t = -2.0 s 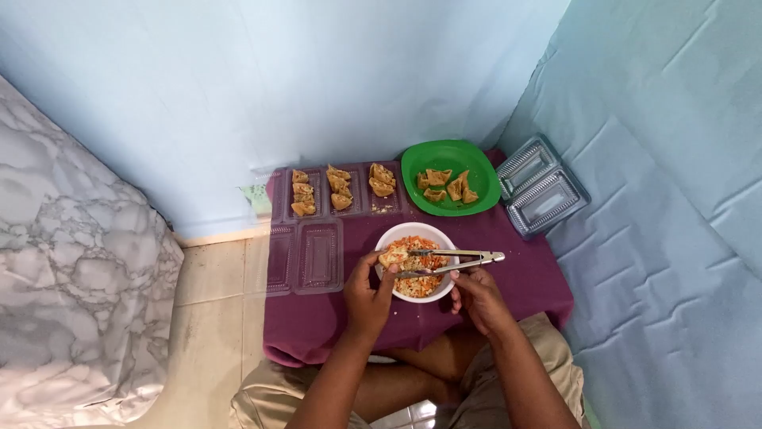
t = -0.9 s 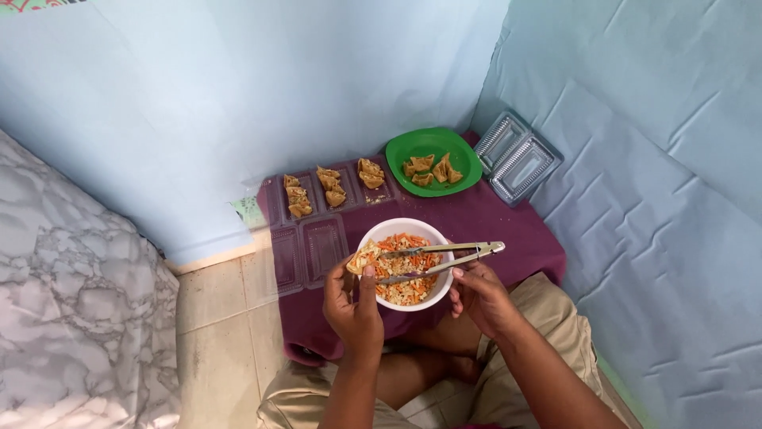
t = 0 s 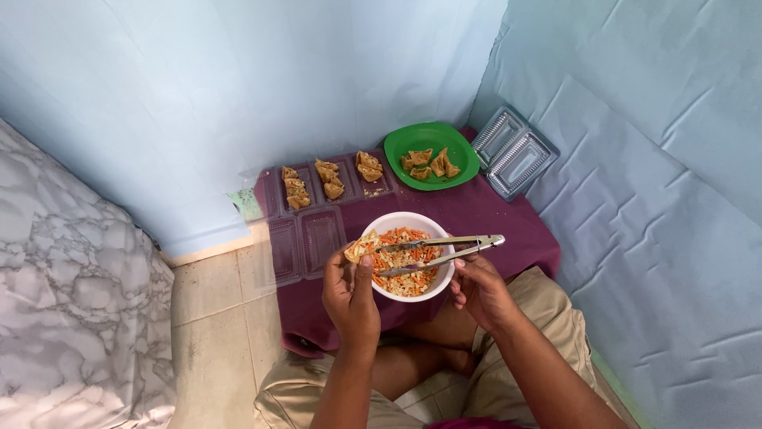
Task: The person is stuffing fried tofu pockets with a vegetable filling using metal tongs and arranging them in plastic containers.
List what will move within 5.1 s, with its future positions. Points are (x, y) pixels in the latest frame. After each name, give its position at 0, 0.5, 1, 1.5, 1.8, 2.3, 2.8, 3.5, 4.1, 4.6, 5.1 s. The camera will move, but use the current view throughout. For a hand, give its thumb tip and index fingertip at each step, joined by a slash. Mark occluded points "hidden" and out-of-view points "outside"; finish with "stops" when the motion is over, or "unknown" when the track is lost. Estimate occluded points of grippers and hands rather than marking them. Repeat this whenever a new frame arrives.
metal tongs: (443, 250) (444, 253) (454, 253) (488, 261) (491, 263) (487, 263) (473, 259) (454, 228) (453, 227) (450, 226) (458, 231)
fried tofu pocket: (362, 249) (365, 248) (374, 246) (409, 243) (412, 245) (409, 245) (399, 248) (400, 232) stops
white bowl of vegetable filling: (406, 256) (405, 258) (415, 257) (448, 261) (451, 262) (447, 263) (437, 261) (426, 235) (426, 231) stops
left hand: (369, 261)/(357, 249) (371, 263)/(360, 247) (380, 261)/(369, 245) (412, 258)/(402, 240) (416, 260)/(406, 242) (411, 262)/(401, 243) (403, 262)/(394, 245) (404, 239)/(393, 229) stops
right hand: (460, 257)/(453, 259) (460, 267)/(451, 262) (469, 268)/(457, 266) (503, 280)/(490, 271) (506, 281)/(495, 275) (502, 281)/(491, 274) (490, 275)/(478, 269) (462, 234)/(459, 237) (462, 232)/(460, 232) (464, 228)/(461, 218) (439, 249)/(444, 218)

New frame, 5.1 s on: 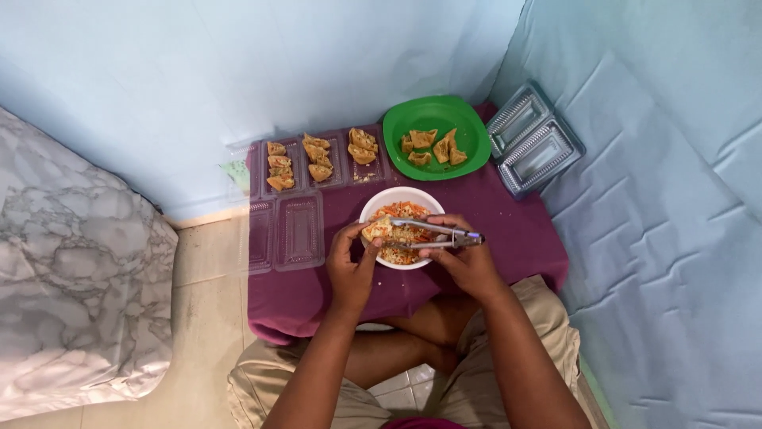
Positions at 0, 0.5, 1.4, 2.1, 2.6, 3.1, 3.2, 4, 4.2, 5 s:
metal tongs: (438, 235) (479, 244) (448, 255) (428, 263) (412, 275) (443, 278) (454, 266) (413, 278) (410, 287) (461, 243)
right hand: (415, 253)/(425, 218) (460, 248)/(487, 240) (428, 254)/(460, 251) (409, 260)/(433, 263) (403, 283)/(407, 270) (426, 282)/(443, 276) (437, 270)/(461, 263) (403, 278)/(410, 272) (400, 286)/(406, 283) (457, 248)/(475, 240)

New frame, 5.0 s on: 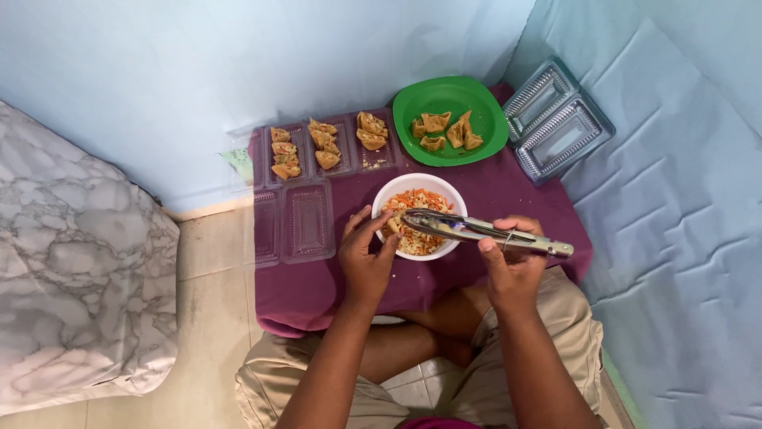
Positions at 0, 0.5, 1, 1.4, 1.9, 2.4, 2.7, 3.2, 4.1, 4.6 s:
metal tongs: (483, 232) (474, 230) (477, 220) (481, 221) (503, 223) (479, 225) (485, 251) (482, 256) (481, 257) (469, 239)
fried tofu pocket: (396, 223) (398, 224) (397, 224) (397, 223) (390, 222) (386, 226) (384, 227) (373, 235) stops
white bowl of vegetable filling: (419, 217) (419, 217) (419, 217) (419, 217) (419, 217) (416, 222) (421, 237) (416, 242) (414, 246) (407, 235)
left hand: (397, 235)/(389, 214) (401, 233)/(390, 214) (402, 232)/(392, 215) (400, 232)/(392, 215) (391, 231)/(387, 215) (388, 236)/(385, 218) (382, 238)/(379, 222) (373, 248)/(368, 228) (366, 255)/(363, 236) (369, 248)/(365, 231)
right hand: (480, 238)/(499, 229) (477, 225)/(487, 224) (486, 216)/(491, 213) (489, 215)/(496, 211) (499, 225)/(519, 217) (484, 223)/(494, 215) (484, 252)/(499, 241) (485, 256)/(498, 245) (484, 258)/(495, 246) (473, 239)/(483, 229)

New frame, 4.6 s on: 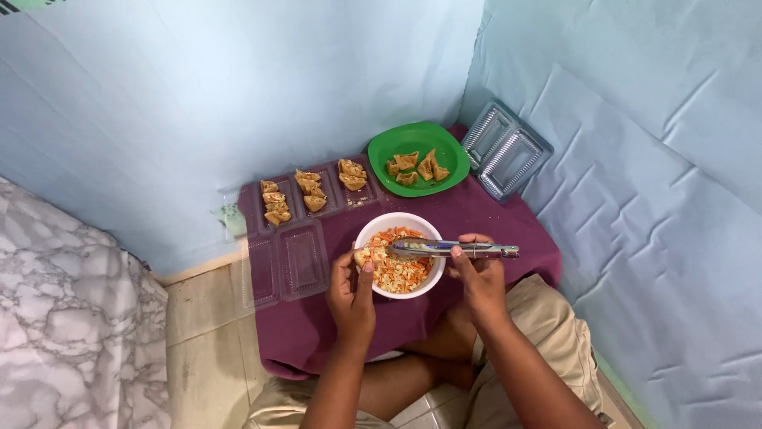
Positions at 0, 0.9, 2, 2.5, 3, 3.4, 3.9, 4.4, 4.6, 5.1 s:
metal tongs: (452, 249) (445, 225) (443, 229) (444, 212) (446, 209) (446, 212) stops
fried tofu pocket: (368, 256) (370, 245) (379, 251) (379, 249) (382, 241) stops
left hand: (369, 266)/(363, 253) (376, 254)/(363, 244) (380, 256)/(369, 247) (382, 257)/(370, 246) (385, 251)/(373, 240) stops
right hand: (456, 248)/(463, 240) (442, 229)/(447, 215) (441, 232)/(445, 218) (438, 219)/(444, 198) (448, 209)/(453, 200) (447, 216)/(453, 206) (445, 228)/(452, 212) (449, 226)/(456, 214) (455, 218)/(462, 207) (445, 223)/(453, 211)

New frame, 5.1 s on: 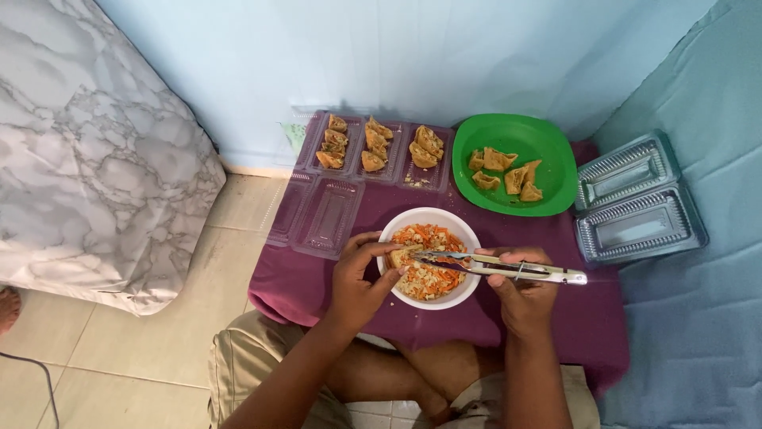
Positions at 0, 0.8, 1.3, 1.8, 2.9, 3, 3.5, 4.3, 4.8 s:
metal tongs: (497, 266) (492, 266) (501, 263) (506, 261) (485, 265) (488, 266) (516, 260) (488, 262) (522, 259)
left hand: (402, 270)/(397, 249) (403, 266)/(395, 247) (401, 265)/(393, 247) (400, 267)/(393, 248) (401, 266)/(400, 248) (402, 268)/(400, 250) (402, 267)/(393, 249) (398, 259)/(392, 241) (398, 253)/(391, 237)
right hand: (489, 273)/(508, 262) (485, 272)/(502, 262) (499, 273)/(517, 257) (508, 268)/(523, 255) (475, 272)/(494, 260) (481, 272)/(500, 261) (513, 266)/(532, 256) (465, 276)/(468, 258) (494, 265)/(513, 252)

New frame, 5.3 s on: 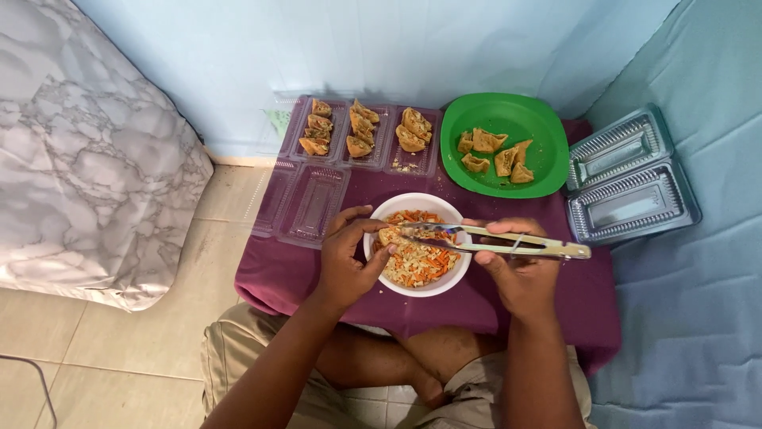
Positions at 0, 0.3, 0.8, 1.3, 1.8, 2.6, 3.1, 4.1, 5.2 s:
metal tongs: (492, 241) (518, 258) (427, 297) (437, 308) (523, 258) (489, 256) (487, 251) (460, 271) (511, 240)
right hand: (471, 252)/(489, 234) (484, 260)/(515, 251) (414, 293)/(421, 282) (412, 291)/(430, 294) (501, 265)/(524, 254) (467, 266)/(486, 251) (466, 259)/(485, 244) (438, 288)/(450, 266) (510, 243)/(524, 234)

